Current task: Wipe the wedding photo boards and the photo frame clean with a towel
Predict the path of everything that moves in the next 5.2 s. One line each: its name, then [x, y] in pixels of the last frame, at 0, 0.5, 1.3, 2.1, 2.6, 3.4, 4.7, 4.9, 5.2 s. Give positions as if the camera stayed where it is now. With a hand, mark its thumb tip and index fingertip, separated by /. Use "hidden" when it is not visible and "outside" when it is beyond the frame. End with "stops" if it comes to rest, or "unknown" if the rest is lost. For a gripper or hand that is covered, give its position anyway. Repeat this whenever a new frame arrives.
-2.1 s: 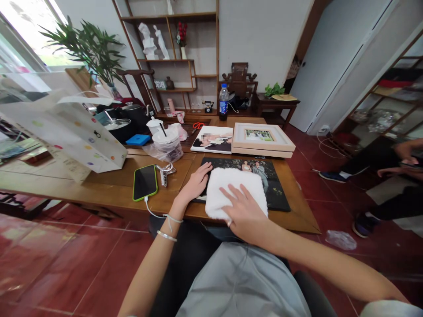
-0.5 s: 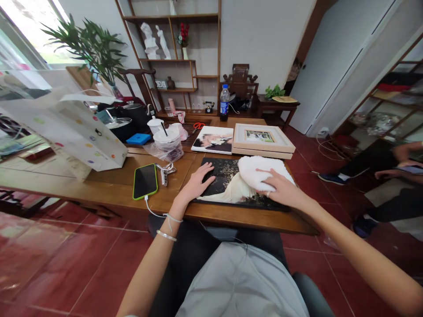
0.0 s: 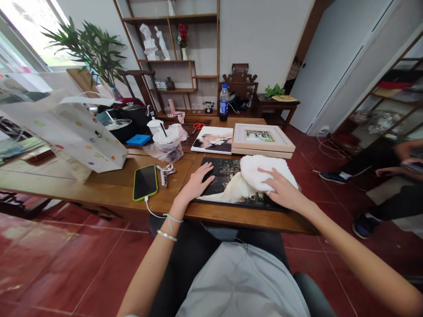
white fluffy towel: [267, 174] [253, 196] [261, 184] [255, 160] [251, 197] [250, 163] [240, 189] [240, 191] [246, 163]
right hand: [270, 191]/[259, 188] [272, 219]/[255, 221] [270, 205]/[256, 205] [259, 174]/[249, 169] [268, 219]/[247, 219] [253, 178]/[241, 172] [233, 216]/[230, 213] [235, 217]/[230, 213] [236, 175]/[234, 171]

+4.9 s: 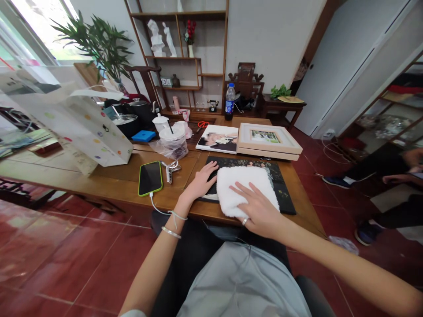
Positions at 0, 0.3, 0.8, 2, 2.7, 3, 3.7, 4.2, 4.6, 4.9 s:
white fluffy towel: [247, 191] [253, 163] [243, 193] [262, 164] [262, 198] [269, 166] [259, 204] [260, 166] [254, 184] [246, 200]
right hand: [241, 217]/[236, 213] [243, 175]/[240, 171] [237, 220]/[233, 216] [256, 166]/[254, 167] [271, 226]/[263, 225] [265, 180]/[259, 177] [268, 238]/[250, 232] [252, 182]/[247, 176] [248, 208]/[241, 204] [239, 227]/[233, 223]

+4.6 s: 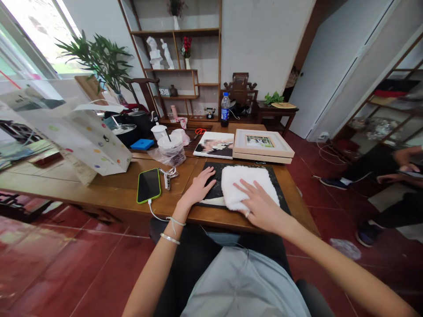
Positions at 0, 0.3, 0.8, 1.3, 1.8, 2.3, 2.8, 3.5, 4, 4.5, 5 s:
white fluffy towel: [249, 188] [241, 203] [256, 167] [240, 204] [241, 170] [243, 196] [238, 171] [265, 184] [261, 188] [257, 176] [265, 178]
right hand: [243, 211]/[236, 208] [235, 230]/[229, 226] [247, 178]/[246, 175] [237, 234]/[233, 229] [231, 177]/[228, 173] [246, 220]/[233, 219] [227, 186]/[223, 181] [264, 201]/[259, 197] [261, 210]/[251, 209] [257, 189]/[250, 186] [262, 193]/[255, 188]

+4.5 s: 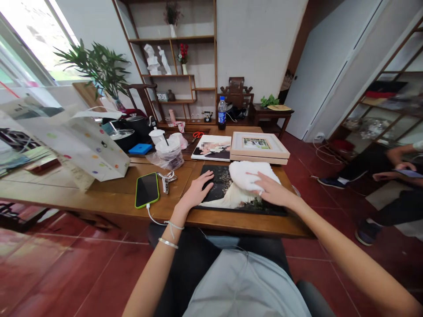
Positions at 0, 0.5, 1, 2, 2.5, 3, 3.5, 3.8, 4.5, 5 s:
white fluffy towel: [253, 177] [261, 179] [250, 196] [247, 205] [251, 168] [242, 208] [245, 171] [244, 182] [239, 172] [232, 199]
right hand: [253, 190]/[247, 187] [259, 194]/[252, 189] [254, 215]/[246, 211] [249, 231]/[240, 231] [243, 179]/[241, 175] [248, 237]/[236, 236] [237, 177]/[234, 174] [234, 198]/[231, 194] [230, 186]/[228, 181] [225, 226]/[221, 218]

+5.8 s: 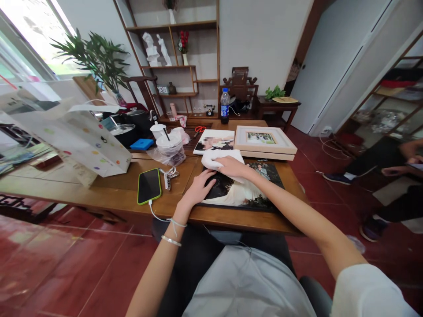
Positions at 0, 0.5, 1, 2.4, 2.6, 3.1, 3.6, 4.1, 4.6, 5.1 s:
white fluffy towel: [223, 161] [273, 170] [254, 193] [241, 182] [238, 206] [243, 166] [233, 195] [264, 180] [238, 180] [326, 188]
dark wedding photo board with white back and stand: [241, 184] [241, 184] [241, 184] [241, 184] [241, 184] [241, 184] [241, 184] [241, 184] [242, 185] [288, 151]
left hand: [215, 180]/[219, 173] [216, 180]/[219, 172] [216, 180]/[220, 172] [216, 180]/[220, 172] [214, 181]/[219, 173] [216, 179]/[219, 172] [205, 169]/[209, 161] [201, 167]/[205, 167] [182, 162]/[199, 162] [231, 181]/[231, 175]
right hand: [220, 167]/[211, 162] [277, 181]/[270, 176] [272, 216]/[254, 214] [232, 203]/[227, 196] [232, 235]/[227, 225] [233, 178]/[228, 174] [235, 221]/[224, 217] [258, 204]/[259, 202] [233, 204]/[232, 209] [308, 157]/[330, 155]

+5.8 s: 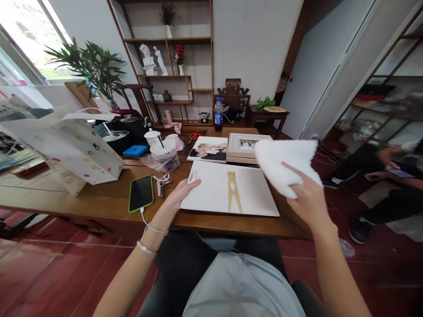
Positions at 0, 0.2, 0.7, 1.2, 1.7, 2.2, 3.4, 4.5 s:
white fluffy towel: [287, 166] [266, 184] [263, 184] [263, 184] [263, 185] [260, 178] [258, 177] [245, 176]
left hand: [202, 182]/[203, 181] [205, 182]/[204, 182] [210, 193]/[198, 181] [207, 193]/[197, 182] [205, 192]/[202, 180] [206, 182]/[208, 175] stops
right hand: [290, 193]/[283, 191] [273, 197]/[259, 194] [268, 203]/[254, 198] [268, 203]/[256, 198] [266, 203]/[256, 198] [253, 192]/[247, 186] [261, 193]/[246, 187] [244, 191]/[231, 184]

